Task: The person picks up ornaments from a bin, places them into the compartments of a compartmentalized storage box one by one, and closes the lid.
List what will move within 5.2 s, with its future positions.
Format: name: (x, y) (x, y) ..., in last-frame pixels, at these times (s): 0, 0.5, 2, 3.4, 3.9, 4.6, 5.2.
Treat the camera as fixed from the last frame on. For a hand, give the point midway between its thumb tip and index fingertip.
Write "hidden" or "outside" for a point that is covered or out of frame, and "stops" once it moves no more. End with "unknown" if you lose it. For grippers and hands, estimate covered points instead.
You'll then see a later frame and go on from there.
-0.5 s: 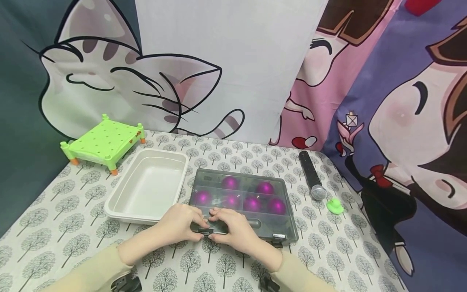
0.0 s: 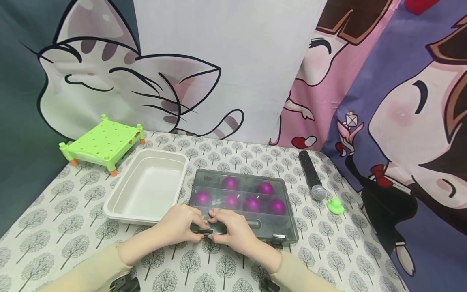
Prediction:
left hand: (204, 235) (203, 235) (238, 222) (272, 245) (274, 245) stops
right hand: (208, 231) (207, 231) (245, 215) (278, 229) stops

